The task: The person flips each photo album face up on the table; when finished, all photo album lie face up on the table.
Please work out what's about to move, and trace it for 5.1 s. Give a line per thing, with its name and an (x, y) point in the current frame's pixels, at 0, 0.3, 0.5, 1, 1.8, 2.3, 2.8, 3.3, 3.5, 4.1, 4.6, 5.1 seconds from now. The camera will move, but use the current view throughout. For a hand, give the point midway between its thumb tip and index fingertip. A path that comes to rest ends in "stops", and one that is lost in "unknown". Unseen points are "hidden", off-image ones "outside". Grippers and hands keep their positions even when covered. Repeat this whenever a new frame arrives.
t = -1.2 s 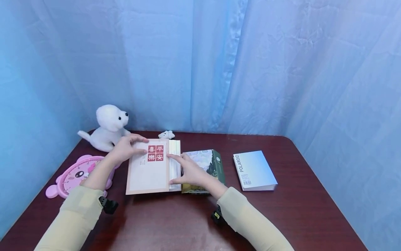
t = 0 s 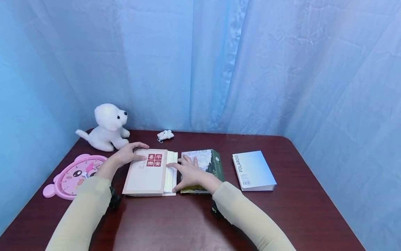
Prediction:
left hand: (152, 152) (152, 154) (152, 155) (161, 151) (194, 155) (206, 155) (212, 155) (212, 155) (212, 156) (212, 155) (210, 150) (212, 147)

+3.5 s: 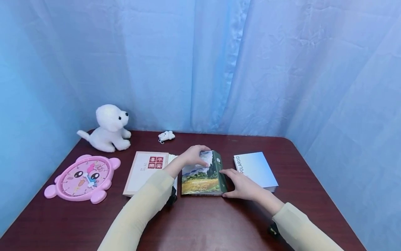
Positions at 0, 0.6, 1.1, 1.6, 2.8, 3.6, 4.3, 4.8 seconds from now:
green landscape painting photo album: (203, 173) (202, 173) (204, 172) (206, 171) (209, 160) (213, 154) stops
left hand: (213, 157) (213, 157) (211, 151) (213, 148) (212, 138) stops
right hand: (223, 182) (222, 182) (224, 176) (223, 173) (223, 164) (218, 168) (213, 171) (215, 167)

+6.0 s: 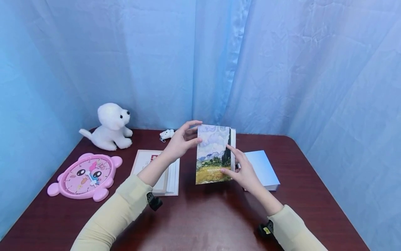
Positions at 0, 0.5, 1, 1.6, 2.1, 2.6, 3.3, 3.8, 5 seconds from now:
green landscape painting photo album: (214, 154) (211, 157) (209, 164) (205, 170) stops
left hand: (206, 130) (203, 137) (200, 145) (197, 152) (195, 151) (194, 154) (200, 148) (214, 152) (244, 168)
right hand: (226, 156) (224, 158) (221, 163) (217, 168) (215, 169) (214, 171) (221, 168) (235, 161) (271, 163)

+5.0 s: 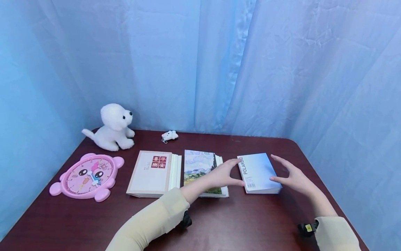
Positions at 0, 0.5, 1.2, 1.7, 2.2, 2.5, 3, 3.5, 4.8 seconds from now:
blue and white Polaroid photo album: (259, 173) (259, 173) (259, 173) (257, 170) (255, 168) (253, 167) (247, 166) stops
left hand: (246, 170) (247, 177) (246, 179) (244, 176) (246, 171) (247, 167) (245, 160) (244, 157) (243, 157)
right hand: (273, 166) (275, 171) (275, 172) (272, 165) (271, 163) (268, 163) (261, 164) (255, 167) (254, 169)

